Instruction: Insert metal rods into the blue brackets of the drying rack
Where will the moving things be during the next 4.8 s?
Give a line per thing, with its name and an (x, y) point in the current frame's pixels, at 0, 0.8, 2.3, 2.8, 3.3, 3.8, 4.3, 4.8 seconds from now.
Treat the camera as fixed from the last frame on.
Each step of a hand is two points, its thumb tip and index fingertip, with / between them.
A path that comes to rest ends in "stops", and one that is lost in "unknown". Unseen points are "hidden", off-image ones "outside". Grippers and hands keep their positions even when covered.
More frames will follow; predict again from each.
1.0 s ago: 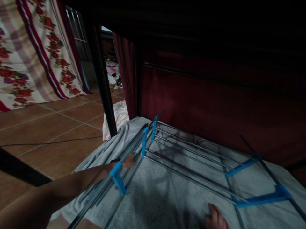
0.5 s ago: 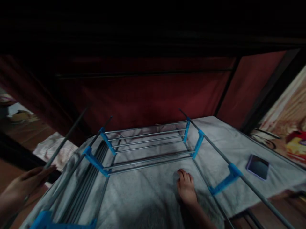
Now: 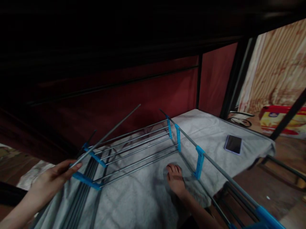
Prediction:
gray metal rod: (91, 150) (136, 187) (150, 186) (149, 184) (145, 185) (137, 188) (145, 183) (145, 188)
left hand: (90, 160)/(85, 163) (130, 201)/(128, 202) (120, 210)/(126, 205) (106, 212)/(103, 204) (99, 206)/(91, 212) (123, 193)/(120, 195) (138, 190)/(134, 189) (153, 191)/(155, 191)

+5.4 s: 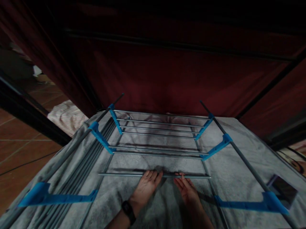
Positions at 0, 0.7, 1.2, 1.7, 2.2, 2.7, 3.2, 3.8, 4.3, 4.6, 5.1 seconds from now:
gray metal rod: (154, 176) (160, 177) (161, 179) (161, 180) (169, 178) (162, 173) (160, 174) (130, 167) (124, 149) (165, 143) (160, 169)
left hand: (151, 183)/(163, 173) (153, 181)/(160, 174) (154, 181)/(159, 176) (151, 182)/(156, 177) (149, 182)/(154, 178) (123, 177)/(127, 170) (119, 168)/(105, 158) (123, 164)/(75, 155) (143, 161)/(136, 143) (155, 161)/(157, 148) (161, 172)/(168, 164)
right hand: (182, 178)/(182, 177) (184, 176)/(185, 179) (184, 177)/(185, 180) (186, 178)/(186, 179) (192, 175)/(194, 178) (195, 171)/(195, 171) (196, 172)/(195, 173) (185, 172)/(185, 173) (161, 182)/(160, 190) (170, 180)/(169, 180) (188, 174)/(186, 172)

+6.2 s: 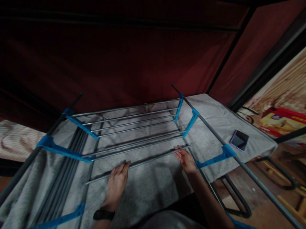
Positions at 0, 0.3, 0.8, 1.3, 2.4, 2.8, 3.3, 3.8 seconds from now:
gray metal rod: (142, 163) (145, 161) (147, 161) (145, 161) stops
left hand: (124, 171)/(130, 163) (114, 174)/(119, 166) (108, 176)/(110, 169) stops

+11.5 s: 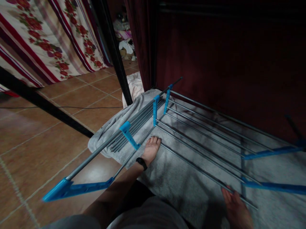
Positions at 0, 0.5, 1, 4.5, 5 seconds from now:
gray metal rod: (196, 167) (194, 165) (190, 162) (179, 160) (181, 162)
left hand: (157, 144)/(160, 142) (157, 144)/(159, 141) (156, 143)/(159, 140) (167, 153)/(171, 155) (167, 155)/(171, 153)

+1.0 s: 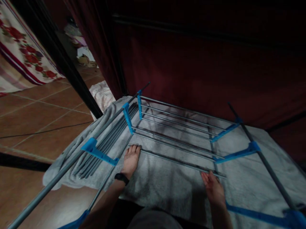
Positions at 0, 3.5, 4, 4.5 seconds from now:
gray metal rod: (173, 160) (161, 162) (165, 163) (176, 168)
left hand: (137, 152)/(140, 148) (149, 159)/(154, 159) (150, 161)/(154, 158) (146, 162)/(152, 158)

